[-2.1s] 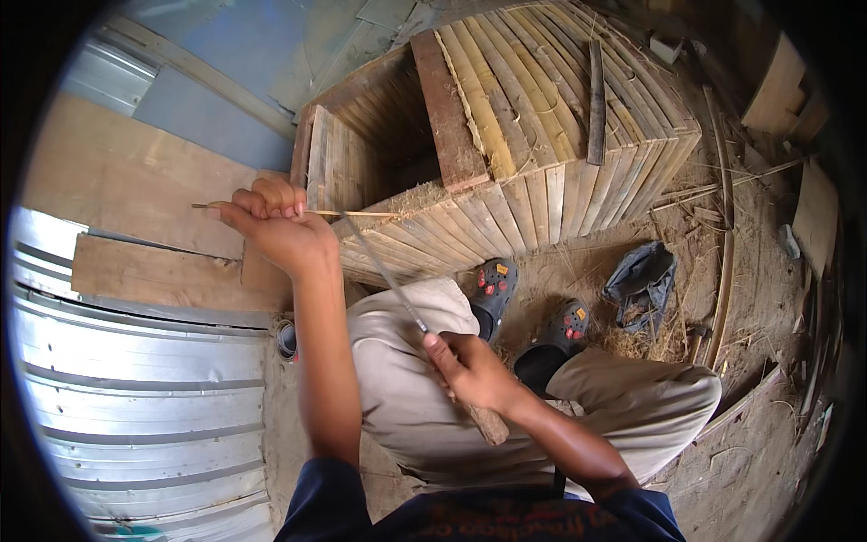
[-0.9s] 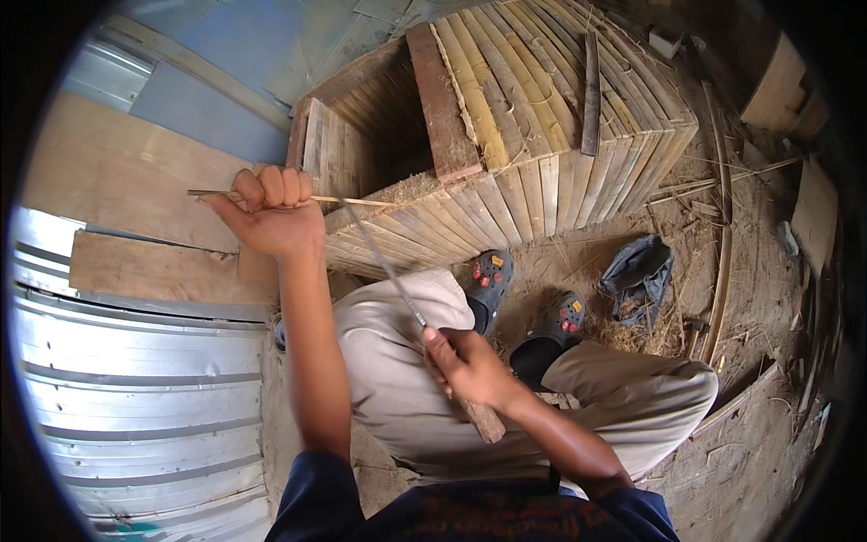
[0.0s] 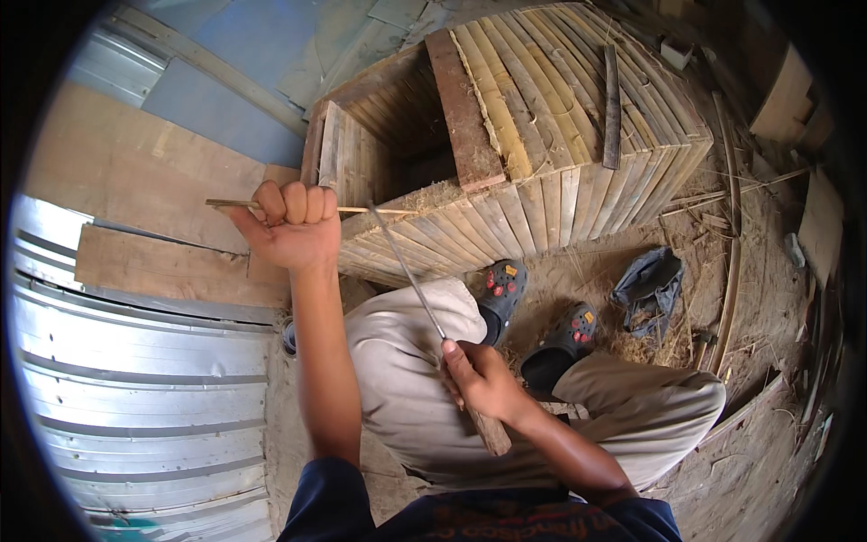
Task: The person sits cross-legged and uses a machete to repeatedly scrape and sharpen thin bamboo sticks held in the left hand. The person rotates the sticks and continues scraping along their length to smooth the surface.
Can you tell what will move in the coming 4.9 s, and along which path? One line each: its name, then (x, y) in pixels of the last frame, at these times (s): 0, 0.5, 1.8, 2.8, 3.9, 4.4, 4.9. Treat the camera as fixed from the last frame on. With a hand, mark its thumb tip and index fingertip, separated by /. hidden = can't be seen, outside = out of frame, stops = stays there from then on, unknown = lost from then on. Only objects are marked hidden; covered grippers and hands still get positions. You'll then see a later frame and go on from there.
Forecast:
machete with wooden handle: (432, 320) (434, 303) (458, 282) (476, 274) (368, 263) (355, 261) (415, 245)
thin bamboo stick: (312, 207) (322, 204) (308, 198) (295, 209) (300, 231) stops
left hand: (216, 210)/(272, 221) (221, 201)/(282, 221) (213, 193)/(265, 209) (190, 227)/(254, 216) (206, 252)/(228, 255) (200, 258)/(222, 261) (202, 259)/(223, 262)
right hand: (444, 344)/(452, 380) (438, 318)/(445, 365) (473, 303)/(473, 322) (490, 299)/(495, 314) (406, 301)/(397, 269) (405, 285)/(407, 269) (437, 279)/(443, 275)

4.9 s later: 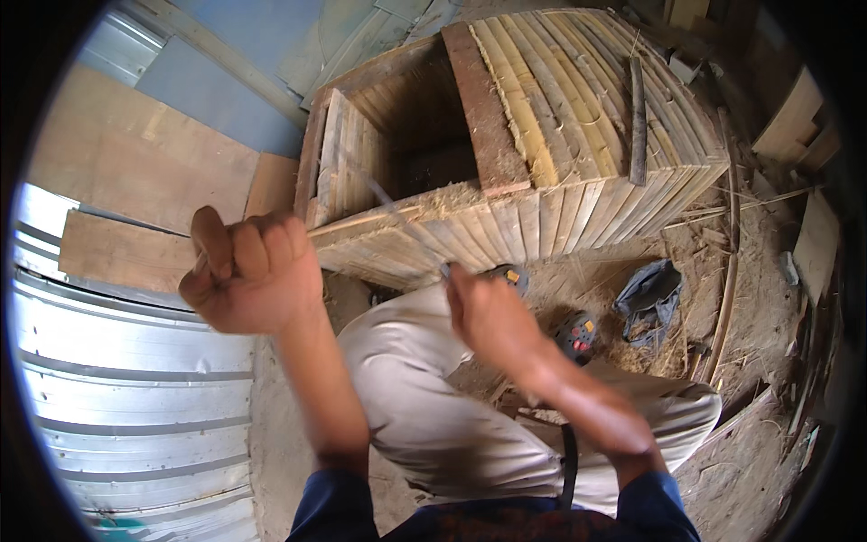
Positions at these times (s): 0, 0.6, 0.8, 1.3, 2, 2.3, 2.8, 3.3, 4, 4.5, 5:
machete with wooden handle: (428, 249) (449, 274) (453, 271) (408, 287) (422, 284) (414, 288) (401, 284) (420, 282) (452, 263) (510, 337) (559, 360)
thin bamboo stick: (309, 233) (321, 226) (305, 222) (304, 233) (303, 230) (301, 230) (306, 235) (312, 234) (307, 229) (328, 206) (432, 222)
left hand: (194, 262)/(219, 266) (202, 252)/(223, 257) (187, 246)/(211, 248) (186, 263)/(207, 262) (184, 264)/(204, 263) (185, 262)/(206, 261) (186, 268)/(210, 269) (185, 269)/(204, 271) (183, 259)/(208, 262) (232, 173)/(262, 174) (371, 128)/(394, 110)
right hand: (451, 287)/(456, 282) (463, 303)/(472, 300) (463, 297)/(472, 298) (439, 317)/(451, 319) (436, 313)/(451, 316) (429, 317)/(443, 318) (440, 312)/(456, 317) (443, 300)/(456, 307) (458, 288)/(474, 299) (511, 364)/(495, 377) (557, 395)/(539, 371)

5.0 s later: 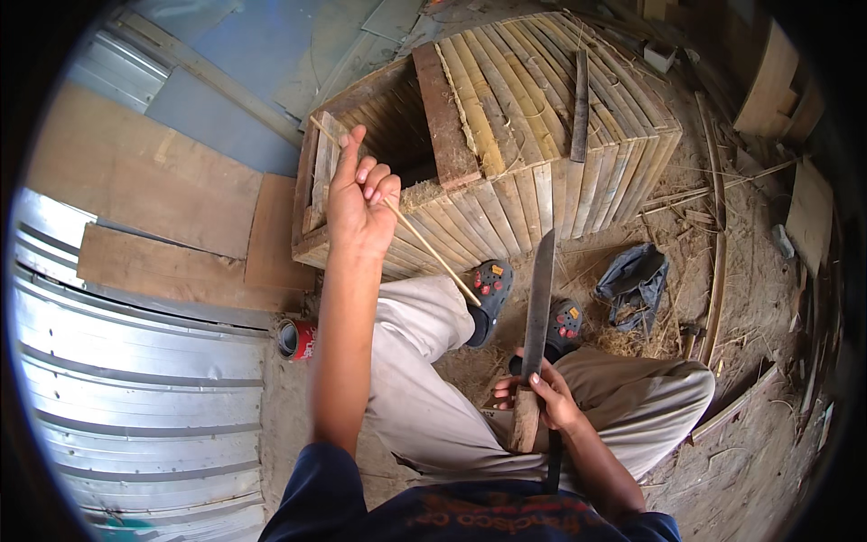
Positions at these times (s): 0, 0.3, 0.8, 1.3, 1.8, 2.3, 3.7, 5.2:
machete with wooden handle: (534, 339) (532, 342) (585, 304) (578, 269) (527, 284) (518, 326) (496, 330) (672, 368)
thin bamboo stick: (397, 213) (420, 198) (472, 224) (451, 173) (487, 294) (564, 265) (571, 278) (637, 365)
left hand: (342, 141)/(361, 126) (372, 146)/(394, 126) (436, 165)/(452, 147) (490, 265)/(517, 264) (478, 313)/(501, 317) (520, 329)/(519, 346) (509, 344)/(504, 355) (595, 398)/(600, 407)
right hand: (533, 372)/(517, 352) (519, 385)/(501, 380) (532, 353)/(526, 345) (512, 334)/(506, 334) (550, 333)/(568, 319) (555, 356)/(583, 337) (536, 377)/(570, 359) (657, 413)/(674, 404)

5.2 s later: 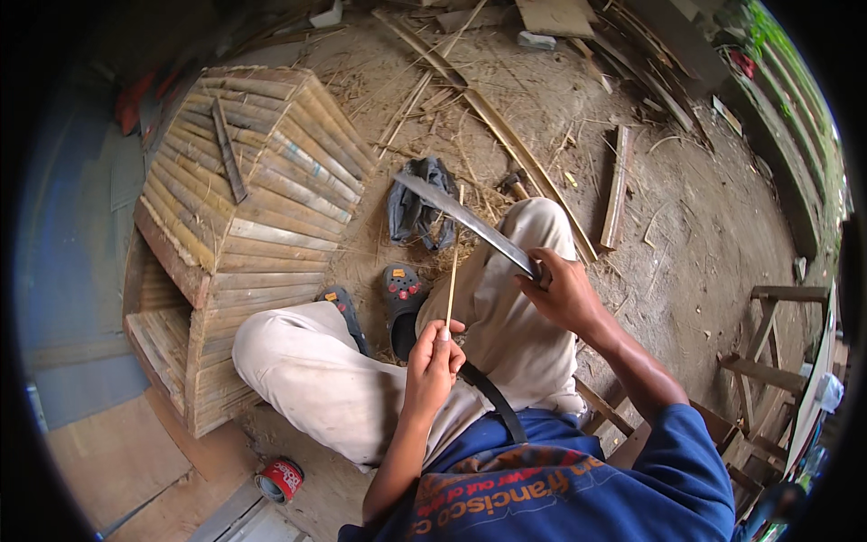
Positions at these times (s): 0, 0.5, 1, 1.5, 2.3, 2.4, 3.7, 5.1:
machete with wooden handle: (493, 237) (522, 241) (532, 243) (522, 231) (533, 243) (532, 243) (536, 242) (546, 230)
thin bamboo stick: (454, 271) (545, 224) (499, 312) (542, 216) (452, 335) (443, 330) (430, 324) (524, 257)
left hand: (446, 330)/(462, 330) (527, 255)/(525, 269) (462, 369)/(462, 383) (518, 257)/(519, 270) (432, 380)/(434, 396) (426, 378)/(428, 396) (413, 373)/(415, 393) (499, 293)/(499, 317)
right hand: (520, 282)/(531, 258) (547, 267)/(568, 258) (552, 266)/(569, 262) (551, 261)/(569, 262) (553, 268)/(570, 271) (553, 268)/(569, 271) (558, 265)/(574, 288) (562, 265)/(576, 284)

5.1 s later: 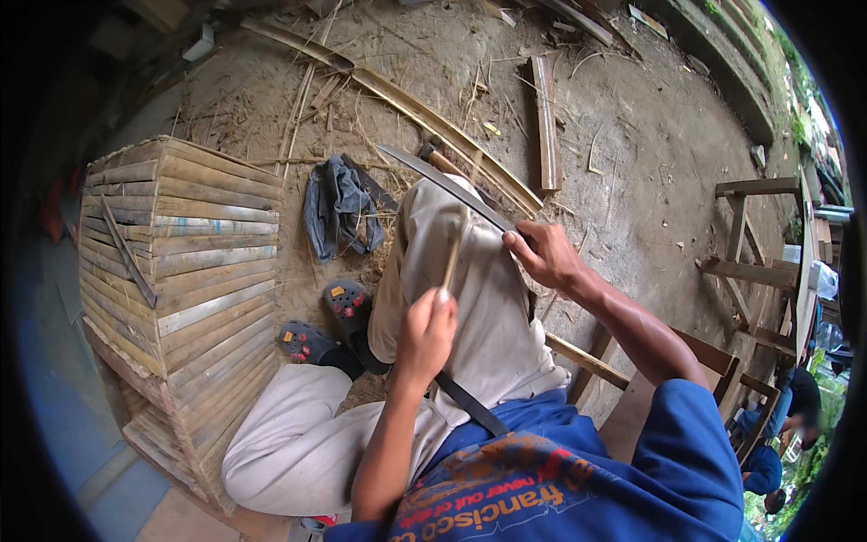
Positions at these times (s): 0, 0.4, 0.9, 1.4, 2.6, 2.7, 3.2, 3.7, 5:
machete with wooden handle: (474, 203) (464, 231) (467, 220) (468, 223) (471, 218) (477, 207) (456, 226) (471, 217) (477, 218)
thin bamboo stick: (457, 244) (482, 214) (413, 312) (472, 226) (454, 273) (444, 291) (468, 200) (446, 291) (401, 336)
left hand: (441, 293)/(449, 316) (462, 269)/(466, 287) (399, 376)/(406, 388) (454, 287)/(451, 292) (432, 336)/(432, 344) (412, 366)/(414, 375) (450, 266)/(453, 278) (418, 361)/(419, 369) (396, 394)/(402, 404)

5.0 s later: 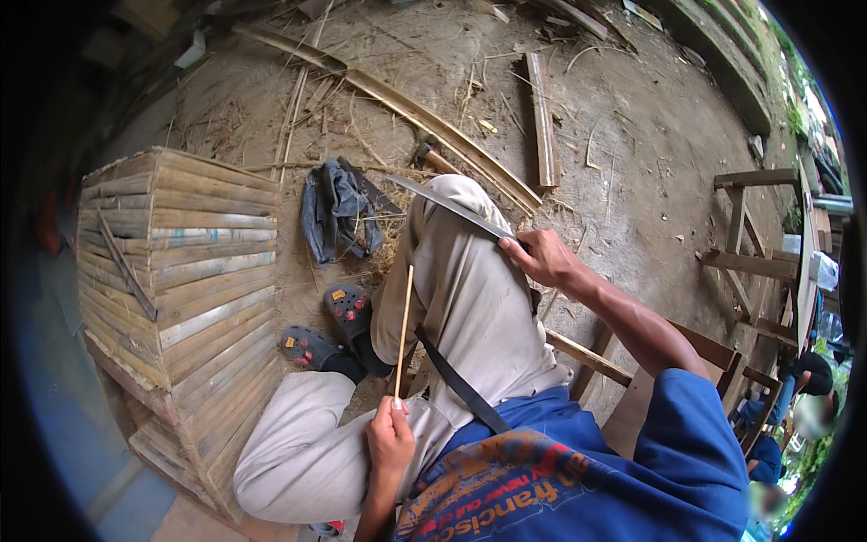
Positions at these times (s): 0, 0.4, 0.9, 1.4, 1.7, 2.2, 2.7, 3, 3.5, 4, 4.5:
machete with wooden handle: (475, 218) (463, 214) (475, 216) (463, 219) (463, 231) (471, 217) (464, 233) (469, 226) (488, 205) (468, 229) (490, 208)
thin bamboo stick: (402, 339) (482, 188) (452, 292) (465, 199) (473, 214) (402, 324) (479, 213) (455, 284) (461, 213) (466, 264) (454, 237)
left hand: (399, 397)/(406, 407) (467, 245)/(469, 254) (424, 360)/(426, 370) (451, 267)/(454, 278) (454, 270)/(455, 280) (394, 389)/(401, 400) (464, 266)/(464, 273) (435, 346)/(436, 354) (443, 284)/(447, 291) (445, 325)/(444, 335) (433, 309)/(437, 319)

